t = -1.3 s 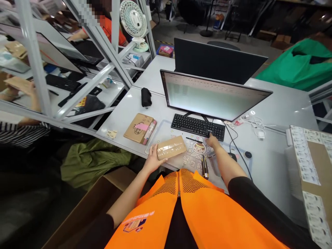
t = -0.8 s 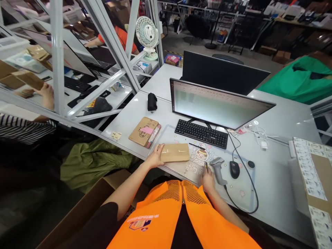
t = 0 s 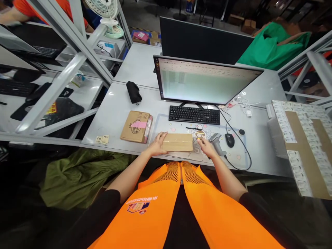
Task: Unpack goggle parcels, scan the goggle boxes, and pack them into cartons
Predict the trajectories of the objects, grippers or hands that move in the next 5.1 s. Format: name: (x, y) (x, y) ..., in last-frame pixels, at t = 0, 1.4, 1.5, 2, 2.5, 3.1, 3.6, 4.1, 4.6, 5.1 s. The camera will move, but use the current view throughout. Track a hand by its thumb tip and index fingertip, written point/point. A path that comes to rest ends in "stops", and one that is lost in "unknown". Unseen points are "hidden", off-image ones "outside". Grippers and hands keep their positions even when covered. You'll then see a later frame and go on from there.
plain brown cardboard parcel: (177, 142) (178, 141) (179, 139) (177, 145) (177, 146) (177, 145) (177, 145) (173, 139) (177, 146) (178, 150)
yellow and black utility knife: hidden (193, 163) (194, 167) (202, 145) (200, 147) (199, 148) (198, 150) (206, 152) (198, 148) (196, 148)
left hand: (167, 153)/(168, 132) (169, 152)/(168, 133) (171, 150)/(167, 132) (166, 155)/(166, 135) (166, 156)/(166, 135) (166, 156)/(167, 136) (166, 156)/(167, 136) (179, 162)/(176, 155) (169, 156)/(169, 132) (175, 160)/(164, 140)

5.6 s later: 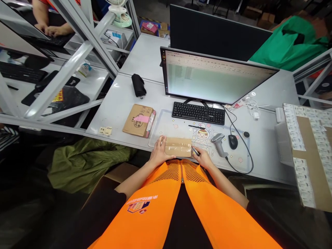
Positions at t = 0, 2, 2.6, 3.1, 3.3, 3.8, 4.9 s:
yellow and black utility knife: (197, 152) (208, 149) stops
white box with goggle picture: hidden hidden hidden (174, 147) (174, 147) (174, 147) (174, 140)
left hand: (175, 157)/(166, 136) (172, 148)/(175, 139) (174, 146)/(177, 141) (173, 137)/(173, 136) (173, 132)/(170, 134) (173, 131)/(169, 133) (153, 146)/(159, 143)
right hand: (193, 154)/(190, 147) (204, 145)/(205, 144) (187, 153)/(184, 152) (185, 154)/(185, 156) (186, 154)/(184, 150) (187, 158)/(184, 157) (198, 144)/(194, 141)

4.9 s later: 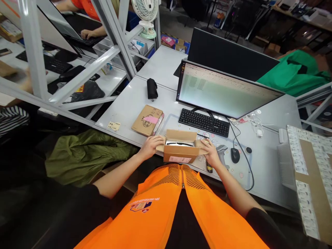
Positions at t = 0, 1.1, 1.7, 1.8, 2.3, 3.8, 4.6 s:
plain brown cardboard parcel: (181, 147) (206, 163) hidden hidden hidden hidden hidden
grey barcode scanner: (222, 152) (222, 152) (222, 152) (222, 152) (222, 152) (216, 147) (220, 156)
white box with goggle picture: (179, 143) (181, 142) (193, 149) (191, 147) (181, 143) (184, 148) (111, 118)
left hand: (159, 146)/(165, 144) (185, 142)/(182, 140) (200, 143)/(197, 139) (198, 142)/(195, 138) (177, 146)/(176, 132) (177, 154)/(176, 138) (119, 124)/(98, 124)
right hand: (202, 151)/(198, 148) (235, 160)/(217, 160) unknown

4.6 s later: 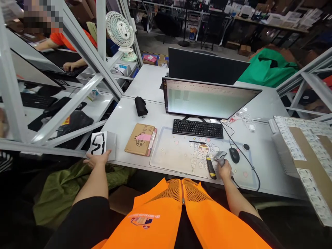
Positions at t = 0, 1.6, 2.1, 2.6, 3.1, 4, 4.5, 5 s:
cardboard parcel with pink tape: (141, 140) (190, 162) (184, 164) (187, 163) (180, 160) (177, 161) (176, 162) (180, 157)
grey barcode scanner: (220, 158) (222, 156) (207, 161) (213, 159) (214, 159) (194, 153) (187, 150) (211, 148)
left hand: (112, 149)/(89, 154) (188, 177)/(185, 156) (176, 183)/(178, 166) (182, 182)/(177, 164) (168, 159)/(169, 153) (179, 173)/(178, 161) (175, 176)/(176, 163) (176, 174)/(173, 161)
right hand: (219, 163)/(224, 159) (221, 163)/(223, 158) (210, 170)/(208, 165) (213, 166)/(212, 162) (214, 167)/(212, 162) (200, 159)/(202, 155) (192, 156)/(194, 152) (210, 153)/(212, 151)

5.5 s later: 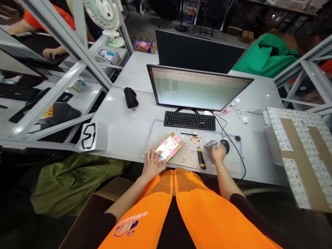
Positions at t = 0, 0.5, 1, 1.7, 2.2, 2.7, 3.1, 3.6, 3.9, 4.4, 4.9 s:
cardboard parcel with pink tape: (169, 148) (169, 148) (170, 147) (170, 145) (169, 145) (168, 144) (164, 145) (164, 145) (163, 146) (165, 144) (161, 145)
yellow and black utility knife: (201, 158) (201, 158) (201, 158) (194, 148) (189, 146) (197, 161) (177, 144) (165, 145) (186, 138) (202, 153) (206, 153)
left hand: (164, 164)/(161, 153) (163, 164)/(161, 153) (165, 163)/(160, 148) (163, 157)/(162, 138) (163, 157)/(162, 138) (164, 156)/(159, 138) (153, 158)/(149, 141) (155, 159)/(149, 140) (154, 160)/(149, 141) (154, 150)/(156, 142) (146, 139)/(147, 143)
right hand: (215, 142)/(219, 138) (202, 132)/(204, 128) (197, 143)/(199, 140) (188, 141)/(190, 147) (183, 141)/(185, 146) (188, 149)/(192, 155) (173, 146)/(173, 145) (155, 151)/(157, 149) (173, 143)/(173, 141) (198, 146)/(199, 145) (176, 145)/(173, 139)

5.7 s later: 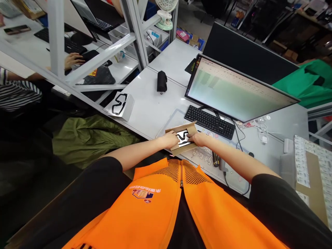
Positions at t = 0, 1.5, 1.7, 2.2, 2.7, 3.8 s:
cardboard parcel with pink tape: (182, 137) (206, 155) (217, 161) hidden hidden hidden
grey barcode scanner: (223, 165) (223, 165) (223, 165) (223, 165) (223, 165) (230, 153)
white box with goggle picture: (183, 137) (183, 137) (183, 137) (184, 134) (185, 133) (198, 142)
left hand: (176, 145)/(180, 144) (183, 136)/(182, 136) (195, 137)/(196, 133) unknown
right hand: (195, 141)/(187, 143) (232, 159)/(216, 147) (259, 188)/(243, 157) unknown

